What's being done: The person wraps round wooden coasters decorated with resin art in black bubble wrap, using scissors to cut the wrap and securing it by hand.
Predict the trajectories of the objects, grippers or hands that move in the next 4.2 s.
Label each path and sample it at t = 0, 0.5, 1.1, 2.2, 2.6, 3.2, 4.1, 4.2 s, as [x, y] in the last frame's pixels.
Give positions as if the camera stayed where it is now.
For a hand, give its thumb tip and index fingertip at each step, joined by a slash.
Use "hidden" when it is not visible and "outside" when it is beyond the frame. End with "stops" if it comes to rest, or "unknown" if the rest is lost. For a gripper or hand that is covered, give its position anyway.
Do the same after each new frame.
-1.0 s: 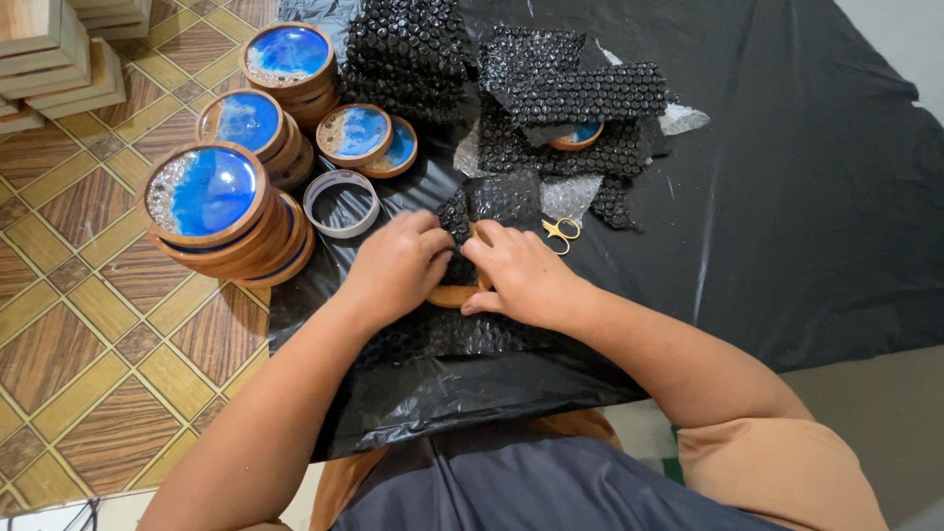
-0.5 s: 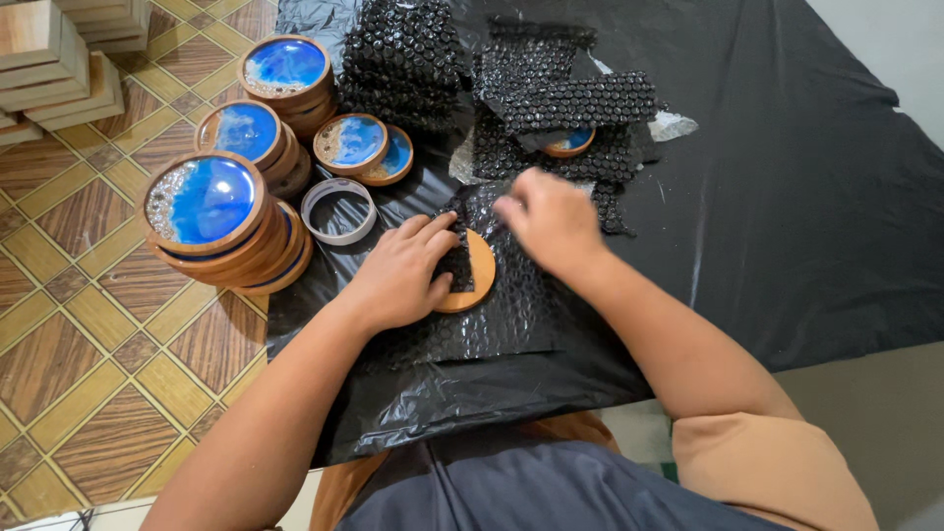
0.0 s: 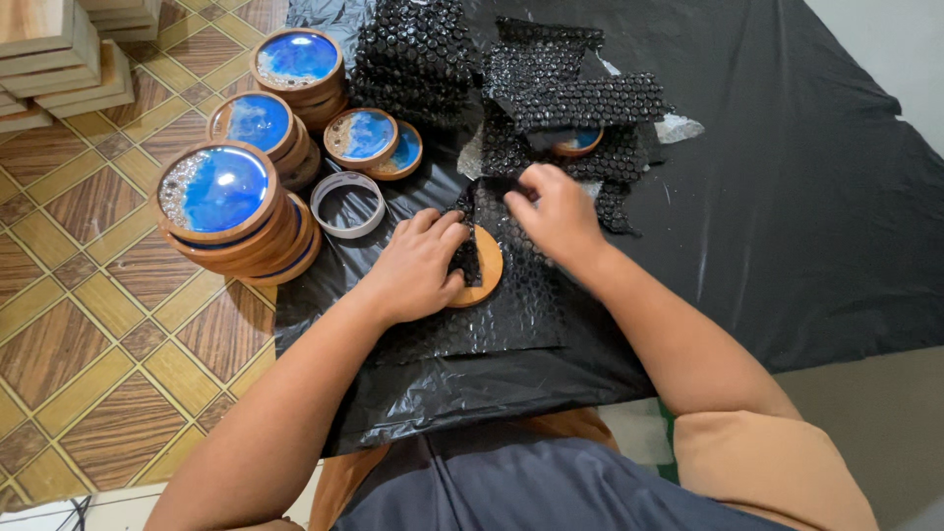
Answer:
round wooden coaster: [466, 265] [463, 274] [458, 275] [448, 284] hidden hidden hidden hidden
black bubble wrap sheet: [484, 280] [465, 291] [461, 293] [439, 299] [461, 295] [470, 290] [483, 288] [483, 287]
left hand: [459, 280]/[463, 242] [454, 282]/[441, 262] [444, 272]/[447, 246] [396, 275]/[377, 257] [422, 248]/[414, 239] [417, 242]/[417, 240] [455, 264]/[453, 257] [455, 265]/[455, 258]
right hand: [509, 198]/[521, 189] [469, 266]/[470, 254] [463, 260]/[465, 260] [432, 292]/[416, 278] [452, 299]/[438, 258] [475, 272]/[457, 236] [501, 227]/[498, 222] [497, 237]/[500, 232]

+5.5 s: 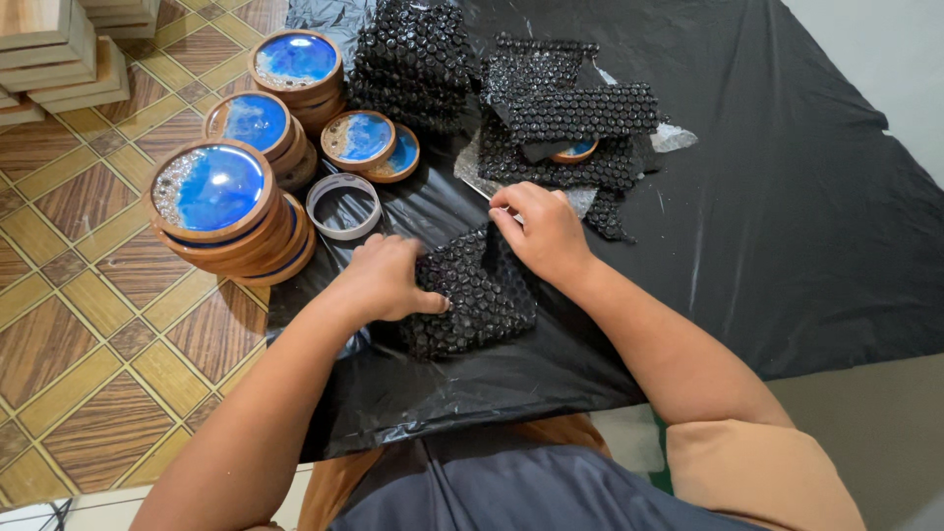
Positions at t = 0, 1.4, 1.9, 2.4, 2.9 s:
black bubble wrap sheet: [469, 292] [461, 228] [462, 250] [463, 262] [465, 258]
left hand: [446, 309]/[415, 263] [463, 230]/[446, 210] [461, 243]/[448, 221] [448, 250]/[452, 219] [447, 247]/[448, 219]
right hand: [491, 210]/[491, 205] [471, 247]/[468, 215] [480, 237]/[474, 200] [489, 244]/[483, 232] [473, 235]/[480, 207]

